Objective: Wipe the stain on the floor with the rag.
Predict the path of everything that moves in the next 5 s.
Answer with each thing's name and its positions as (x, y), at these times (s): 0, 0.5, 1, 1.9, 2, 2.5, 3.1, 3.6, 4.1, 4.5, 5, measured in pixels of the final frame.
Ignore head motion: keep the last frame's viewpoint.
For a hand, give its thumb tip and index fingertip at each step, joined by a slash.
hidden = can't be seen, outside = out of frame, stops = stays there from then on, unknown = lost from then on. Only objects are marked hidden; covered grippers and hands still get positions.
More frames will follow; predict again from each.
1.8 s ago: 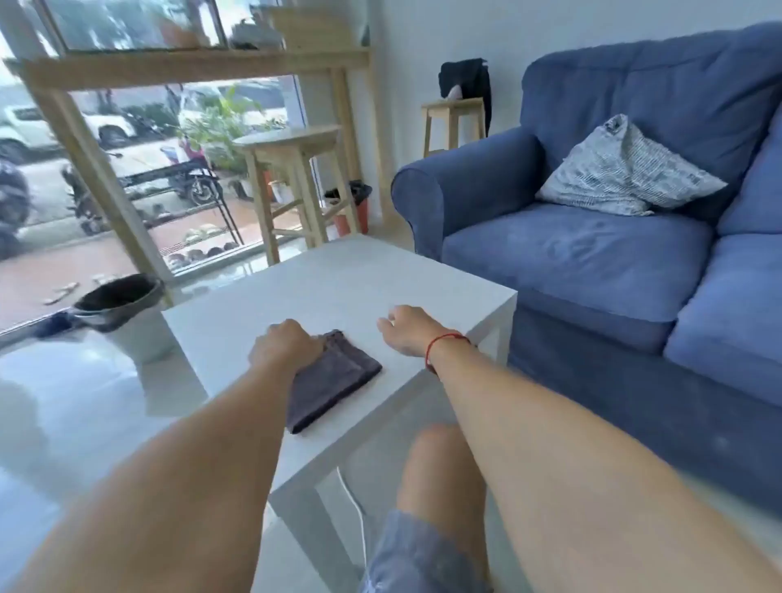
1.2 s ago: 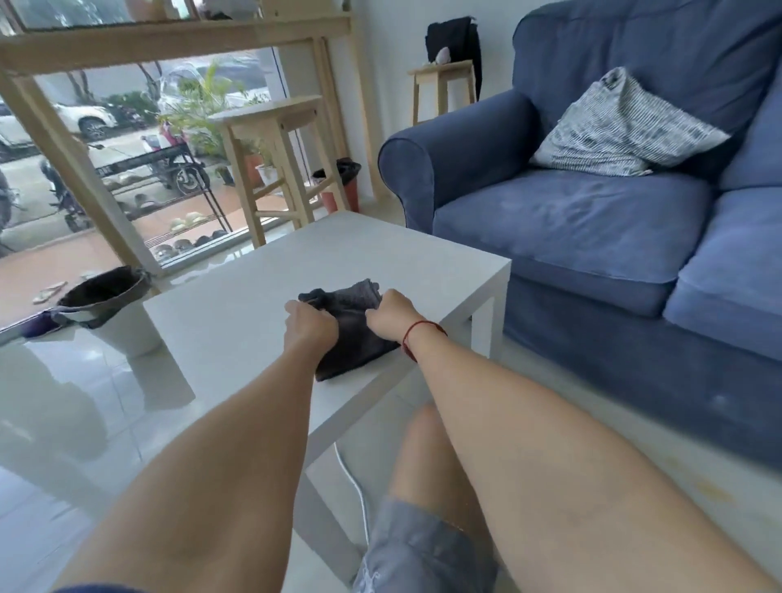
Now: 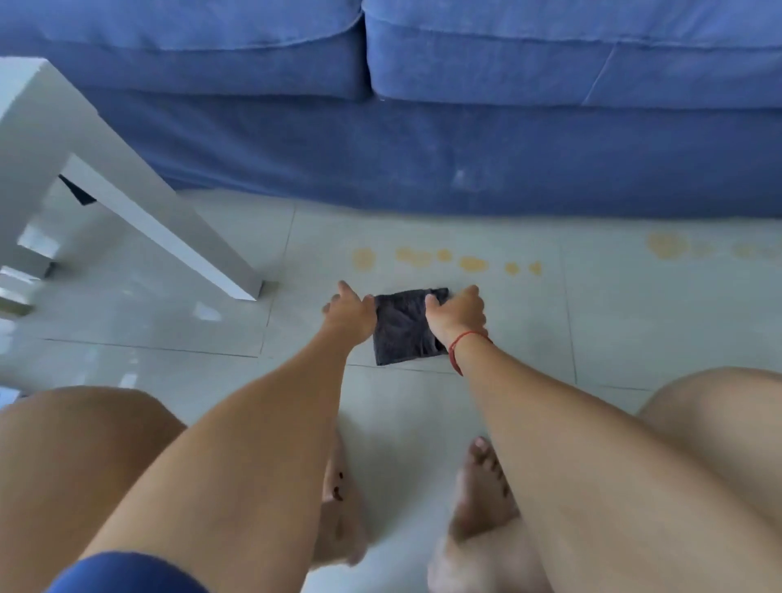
dark gray rag: (408, 325) (410, 324) (410, 320) (408, 285) (411, 276) (374, 273) (455, 265) (463, 292) (462, 266) (474, 286) (508, 271)
left hand: (366, 292)/(340, 287) (341, 286)/(325, 271) (330, 283)/(314, 265) (327, 283)/(314, 264) (327, 283)/(315, 264) (327, 283)/(315, 264) (390, 263)/(381, 242) (390, 263)/(382, 243) (390, 263)/(382, 242) (420, 258)/(411, 235) (429, 261)/(416, 239)
right hand: (432, 294)/(464, 294) (385, 333)/(396, 307) (384, 325)/(389, 301) (387, 294)/(385, 275) (388, 279)/(390, 261) (350, 288)/(346, 272) (421, 269)/(434, 243) (435, 295)/(443, 274) (426, 268)/(444, 244) (452, 289)/(455, 270) (480, 266)/(488, 247)

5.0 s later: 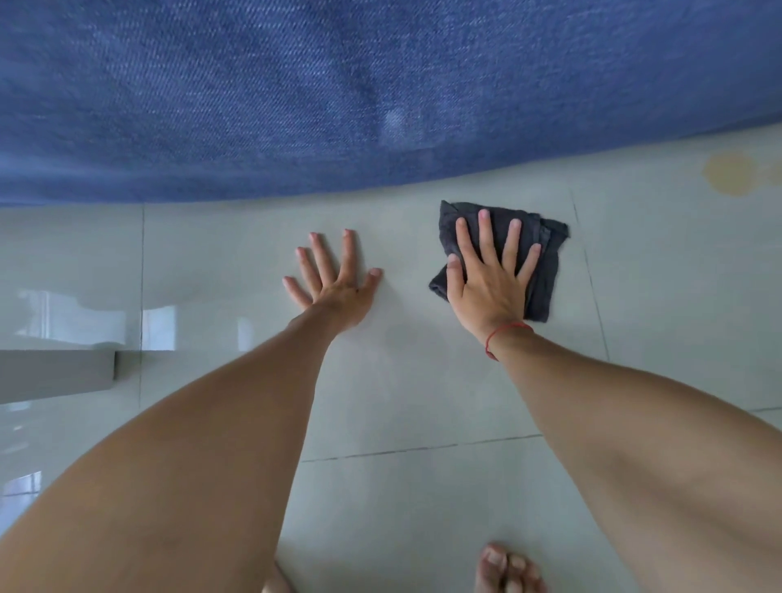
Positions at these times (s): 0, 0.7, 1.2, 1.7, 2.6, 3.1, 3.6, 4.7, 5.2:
dark gray rag: (500, 259) (528, 248) (419, 285) (461, 249) (392, 303) (302, 274) (374, 311) (336, 293) (339, 317)
left hand: (376, 268)/(349, 231) (377, 267)/(350, 230) (316, 268)/(302, 236) (274, 292)/(240, 263) (218, 309)/(197, 278) (198, 324)/(177, 294) (218, 313)/(193, 283) (307, 288)/(275, 293) (315, 319)/(288, 323)
right hand: (456, 260)/(463, 224) (470, 246)/(499, 209) (378, 312)/(372, 280) (407, 263)/(424, 217) (361, 323)/(355, 290) (248, 290)/(242, 256) (336, 329)/(332, 296) (350, 277)/(403, 275) (360, 306)/(386, 305)

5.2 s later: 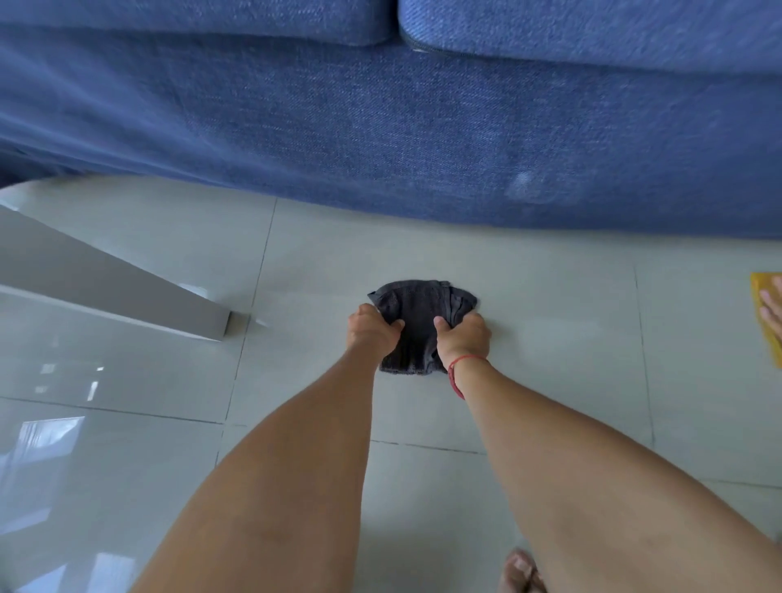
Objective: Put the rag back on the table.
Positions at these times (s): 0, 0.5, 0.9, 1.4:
dark gray rag: (419, 323) (424, 323) (391, 205) hidden
left hand: (400, 320)/(372, 319) (390, 293)/(379, 302) (241, 81)/(239, 135) unknown
right hand: (441, 317)/(460, 322) (455, 303)/(472, 298) (509, 107)/(536, 157) unknown

